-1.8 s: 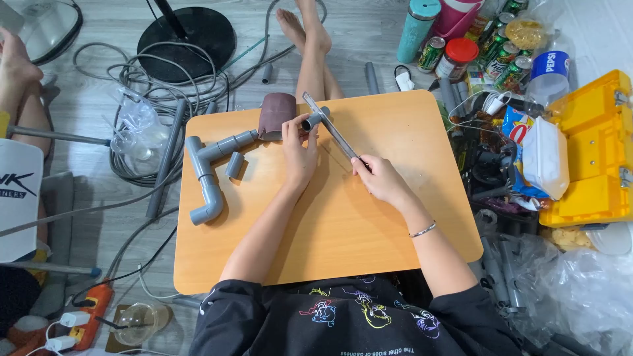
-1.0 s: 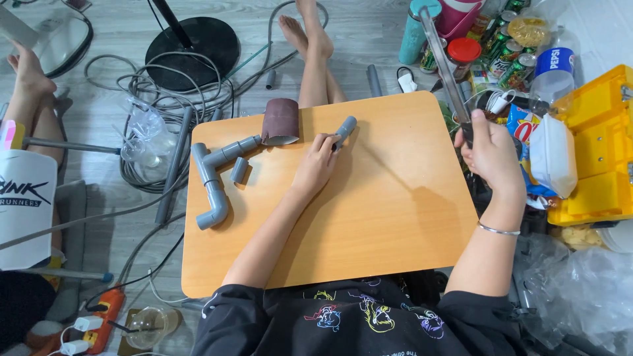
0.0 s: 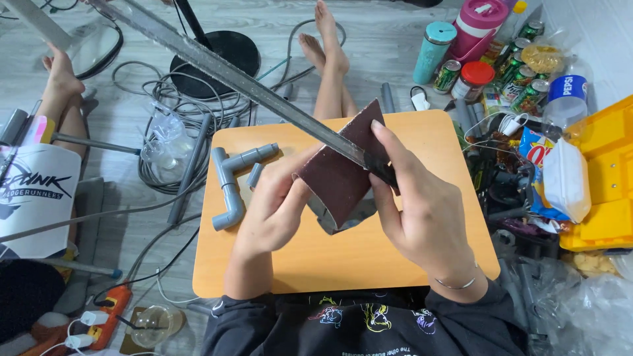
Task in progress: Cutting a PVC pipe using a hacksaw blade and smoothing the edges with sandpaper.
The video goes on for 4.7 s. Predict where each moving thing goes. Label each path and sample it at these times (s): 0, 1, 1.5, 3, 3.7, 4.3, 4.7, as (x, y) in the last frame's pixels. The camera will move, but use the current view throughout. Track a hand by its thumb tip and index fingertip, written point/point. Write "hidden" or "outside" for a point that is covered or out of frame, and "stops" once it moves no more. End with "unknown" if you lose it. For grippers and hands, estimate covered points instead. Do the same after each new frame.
hacksaw blade with black handle: (252, 91) (274, 94) (277, 108) (304, 121) (299, 75) (264, 95) (275, 114)
folded maroon sandpaper: (341, 173) (287, 111) (279, 111) (285, 120) (300, 128) (264, 124) (257, 135)
left hand: (313, 182)/(333, 150) (266, 113)/(274, 103) (261, 124)/(264, 103) (270, 127)/(266, 103) (293, 128)/(285, 87) (253, 135)/(230, 86) (247, 146)/(233, 83)
right hand: (378, 180)/(381, 127) (334, 142)/(328, 138) (343, 156)/(329, 144) (371, 158)/(356, 145) (349, 126)/(347, 151) (334, 133)/(346, 161) (345, 146)/(350, 161)

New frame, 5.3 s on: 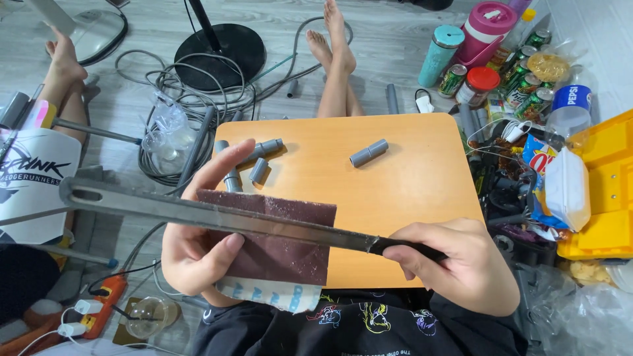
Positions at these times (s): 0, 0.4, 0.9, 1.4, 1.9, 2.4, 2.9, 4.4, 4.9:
hacksaw blade with black handle: (262, 225) (251, 255) (245, 263) (244, 270) (233, 272) (229, 269) (223, 270) (235, 263) (236, 262)
folded maroon sandpaper: (270, 247) (266, 266) (265, 273) (269, 271) (270, 269) (277, 267) (295, 273) stops
left hand: (235, 252)/(255, 210) (230, 270)/(229, 180) (228, 277)/(226, 187) (223, 282)/(234, 180) (228, 281)/(231, 176) (233, 277)/(251, 184) (257, 269)/(276, 191) (260, 254)/(287, 189) (266, 259)/(267, 176)
right hand: (392, 255)/(390, 253) (392, 277)/(397, 271) (392, 283)/(396, 271) (391, 290)/(397, 275) (391, 292)/(400, 275) (396, 292)/(402, 274) stops

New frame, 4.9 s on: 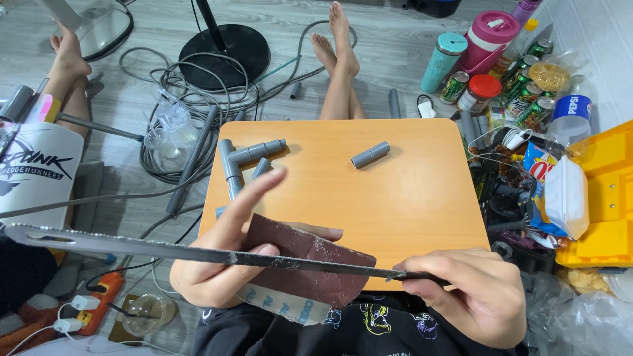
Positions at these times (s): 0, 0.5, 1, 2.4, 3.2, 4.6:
hacksaw blade with black handle: (242, 259) (238, 259) (273, 184) (325, 107) (341, 114) (308, 109)
folded maroon sandpaper: (304, 267) (300, 254) (300, 228) (320, 140) (320, 138) (334, 149)
left hand: (274, 256)/(277, 175) (252, 248)/(281, 252) (267, 223)/(220, 144) (317, 134)/(311, 88) (304, 142)/(310, 129) (325, 147)/(325, 131)
right hand: (402, 290)/(408, 272) (403, 290)/(409, 275) (397, 242)/(397, 237) (396, 147)/(398, 163) (410, 158)/(425, 153) (385, 150)/(385, 169)

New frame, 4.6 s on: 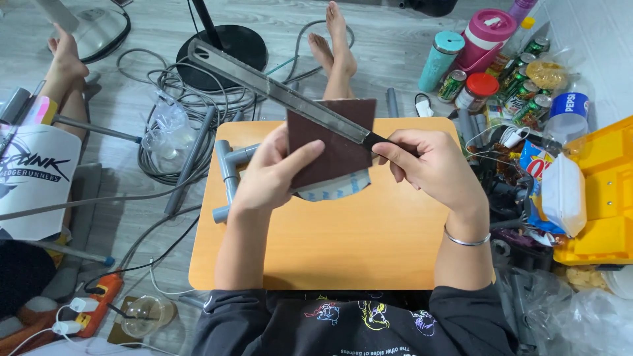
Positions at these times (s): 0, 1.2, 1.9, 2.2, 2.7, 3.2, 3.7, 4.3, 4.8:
hacksaw blade with black handle: (305, 107) (365, 132) (304, 94) (307, 113) (308, 113) (285, 186) (257, 245) (257, 248) (252, 239)
folded maroon sandpaper: (330, 145) (240, 129) (315, 144) (319, 150) (322, 149) (317, 217) (318, 267) stops
left hand: (321, 144)/(322, 128) (224, 140)/(223, 105) (300, 145)/(303, 121) (304, 148)/(308, 125) (308, 146)/(313, 124) (293, 222)/(313, 186) (291, 274)/(315, 241) (290, 277)/(315, 244) (292, 275)/(315, 235)
right hand: (382, 145)/(382, 165) (437, 162)/(433, 161) (385, 145)/(379, 170) (384, 156)/(384, 183) (385, 156)/(383, 181) (389, 233)/(393, 229) (400, 276)/(404, 262) stops

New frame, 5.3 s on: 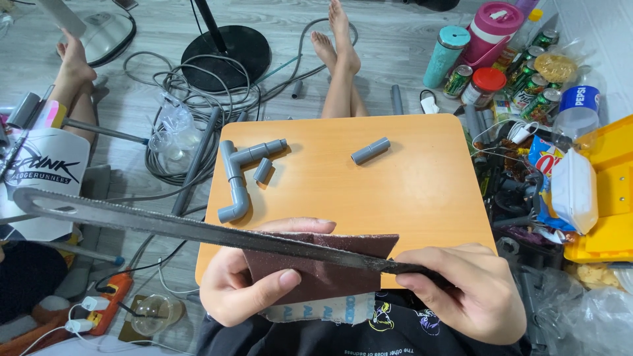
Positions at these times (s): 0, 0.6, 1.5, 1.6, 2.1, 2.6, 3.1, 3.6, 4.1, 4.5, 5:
hacksaw blade with black handle: (252, 241) (248, 257) (277, 215) (292, 154) (304, 109) (325, 118) (359, 70) (256, 136) (265, 144) (297, 133) (355, 150)
folded maroon sandpaper: (318, 272) (321, 275) (314, 245) (302, 189) (288, 131) (252, 118) (284, 128) (304, 158) (306, 161) (298, 153) (232, 136)
left hand: (292, 280)/(315, 235) (291, 289)/(317, 252) (293, 261)/(309, 221) (285, 199)/(298, 158) (276, 131)/(283, 89) (238, 108)/(236, 86) (272, 119)/(272, 96) (293, 152)/(300, 113) (294, 164)/(306, 125) (289, 176)/(293, 123) (217, 168)/(213, 92)
right hand: (400, 280)/(405, 265) (406, 280)/(406, 265) (399, 246)/(400, 236) (388, 204)/(390, 200) (374, 151)/(365, 160) (395, 146)/(389, 159) (412, 139)/(406, 135) (360, 166)/(357, 145) (357, 176)/(346, 158) (379, 171)/(373, 153) (426, 182)/(419, 163)

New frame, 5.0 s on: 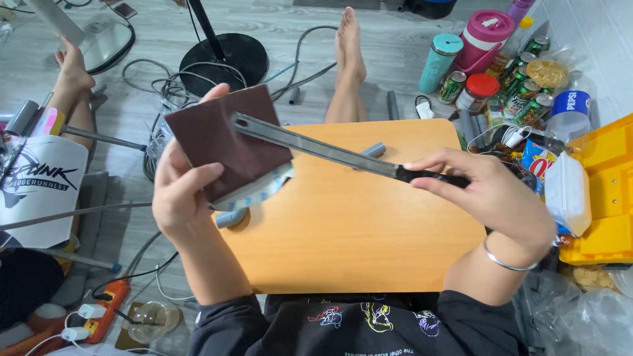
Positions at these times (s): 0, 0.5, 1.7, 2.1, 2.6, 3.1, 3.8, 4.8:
hacksaw blade with black handle: (351, 158) (371, 148) (359, 159) (350, 147) (350, 149) (356, 157) (353, 159) (361, 166)
folded maroon sandpaper: (231, 144) (285, 176) stops
short straight gray PVC pipe: (370, 153) (370, 153) (354, 155) (356, 153) (357, 153) (356, 155) (352, 151) (357, 154)
left hand: (217, 175)/(214, 103) (303, 169)/(302, 149) (358, 172)/(350, 160) (356, 170)/(347, 159) (355, 170)/(347, 159) (354, 172)/(348, 159) (349, 166)/(341, 155) (354, 169)/(347, 158)
right hand: (419, 189)/(413, 171) (392, 181)/(391, 177) (377, 192)/(383, 197) (367, 178)/(375, 185) (367, 179)/(375, 189) (365, 181)/(373, 189) (362, 183)/(371, 193) (372, 194)/(377, 204)

